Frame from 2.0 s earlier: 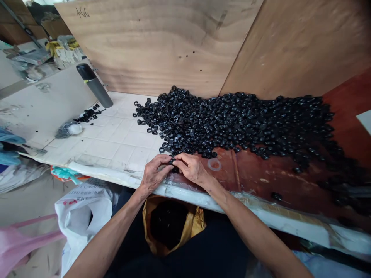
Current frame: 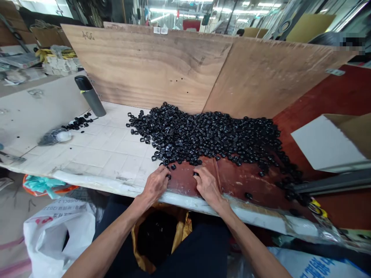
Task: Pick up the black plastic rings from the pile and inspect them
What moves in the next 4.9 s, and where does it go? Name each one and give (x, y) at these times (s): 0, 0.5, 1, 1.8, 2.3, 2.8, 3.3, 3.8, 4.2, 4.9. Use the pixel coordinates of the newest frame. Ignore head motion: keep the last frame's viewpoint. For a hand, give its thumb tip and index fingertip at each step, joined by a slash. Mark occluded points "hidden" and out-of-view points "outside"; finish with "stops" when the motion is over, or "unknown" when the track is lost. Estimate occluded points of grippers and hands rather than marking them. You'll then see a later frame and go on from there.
black plastic ring: (195, 174) (168, 172) (168, 168) (169, 171) (168, 170) (168, 170) (166, 199) hidden hidden hidden
left hand: (166, 177)/(172, 174) (167, 172)/(167, 169) (167, 173)/(166, 166) (169, 176)/(168, 170) (169, 175)/(166, 170) (169, 175)/(166, 170) (165, 199)/(167, 196) (166, 173)/(167, 168) stops
right hand: (197, 175)/(192, 172) (169, 177)/(170, 174) (171, 171)/(172, 168) (172, 172)/(170, 176) (171, 174)/(174, 183) (171, 173)/(174, 178) (174, 184)/(177, 186) (177, 168)/(175, 166) (173, 171)/(169, 167) (175, 170)/(175, 167)

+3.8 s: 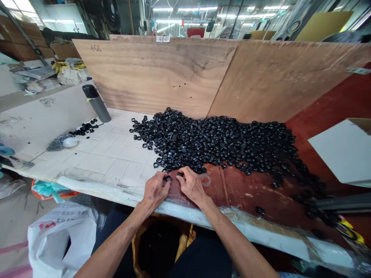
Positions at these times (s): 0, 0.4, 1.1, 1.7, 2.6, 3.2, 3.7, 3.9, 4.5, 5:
right hand: (180, 176)/(178, 174) (175, 180)/(171, 176) (177, 179)/(177, 176) (181, 177)/(179, 173) (179, 177)/(176, 175) (176, 177)/(174, 174) (173, 179)/(172, 178) (173, 177)/(174, 181) (174, 178)/(171, 179) (174, 179)/(172, 173)

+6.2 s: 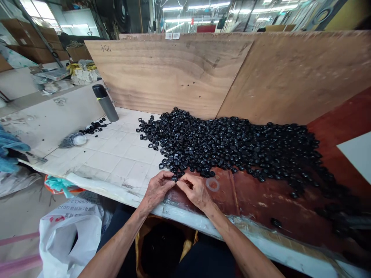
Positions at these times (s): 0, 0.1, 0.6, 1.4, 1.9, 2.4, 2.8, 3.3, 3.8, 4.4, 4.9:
black plastic ring: (175, 180) (175, 180) (171, 220) hidden hidden hidden hidden hidden hidden hidden hidden
black plastic ring: hidden hidden hidden (168, 181) (171, 178) (173, 179) (173, 179) (173, 178) (175, 179) (174, 177) (173, 175)
left hand: (175, 182)/(173, 177) (176, 183)/(174, 178) (169, 190)/(167, 188) (171, 184)/(174, 178) (173, 182)/(169, 174) (176, 183)/(170, 175) (175, 184)/(176, 181) (173, 182)/(174, 176) (172, 181)/(176, 176) (171, 179)/(174, 174) (172, 178)/(174, 173)
right hand: (178, 182)/(180, 185) (178, 183)/(178, 181) (186, 187)/(185, 185) (181, 177)/(176, 172) (178, 176)/(179, 178) (176, 180)/(176, 179) (175, 180)/(174, 177) (175, 178)/(180, 188) (178, 175)/(178, 186) (176, 179)/(175, 180) (176, 178)/(175, 177)

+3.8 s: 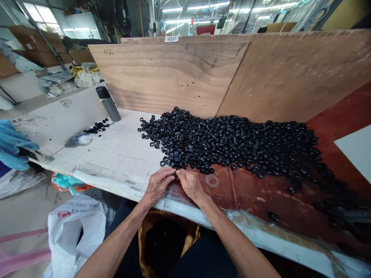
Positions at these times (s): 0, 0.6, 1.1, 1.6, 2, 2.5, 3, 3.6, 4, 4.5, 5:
black plastic ring: (176, 175) (174, 173) (174, 171) (175, 177) (173, 192) (175, 214) hidden hidden hidden hidden hidden
black plastic ring: hidden hidden hidden hidden hidden hidden hidden hidden hidden (171, 179) (178, 186)
left hand: (173, 177)/(177, 172) (172, 175)/(175, 170) (173, 174)/(174, 169) (173, 179)/(175, 176) (173, 196)/(174, 192) (167, 217)/(176, 214) (167, 211)/(166, 202) (180, 186)/(176, 165) (177, 181)/(179, 180) (170, 184)/(171, 178) (179, 190)/(180, 184)
right hand: (179, 171)/(179, 181) (177, 175)/(176, 175) (177, 174)/(176, 173) (176, 180)/(176, 179) (176, 195)/(175, 191) (175, 210)/(179, 215) (193, 198)/(195, 194) (195, 176)/(194, 165) (187, 186)/(184, 184) (188, 181)/(185, 178) (184, 184)/(182, 181)

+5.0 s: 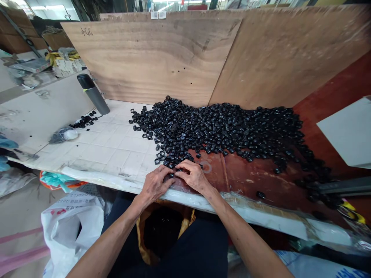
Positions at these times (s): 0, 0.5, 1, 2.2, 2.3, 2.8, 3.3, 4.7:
left hand: (173, 179)/(174, 173) (168, 172)/(166, 168) (170, 175)/(167, 173) (170, 176)/(169, 170) stops

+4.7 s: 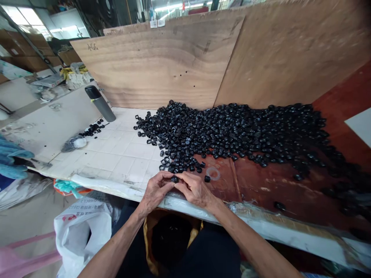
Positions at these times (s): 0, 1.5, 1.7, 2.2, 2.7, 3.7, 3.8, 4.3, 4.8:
black plastic ring: (174, 179) (173, 236) hidden hidden hidden hidden hidden hidden hidden
black plastic ring: hidden hidden hidden (175, 181) (175, 176) stops
black plastic ring: (207, 178) (207, 178) (207, 179) (191, 181) (189, 181) hidden hidden hidden hidden
left hand: (174, 183)/(173, 177) (165, 239)/(175, 234) (166, 196)/(167, 192) (168, 176)/(171, 176) (175, 181)/(178, 173) (173, 178)/(173, 172) stops
right hand: (177, 182)/(176, 183) (173, 233)/(175, 239) (207, 194)/(205, 183) (192, 183)/(189, 178) (190, 184)/(185, 178) (176, 176)/(176, 174) (176, 176)/(177, 178) (176, 176)/(176, 175) (177, 176)/(176, 168)

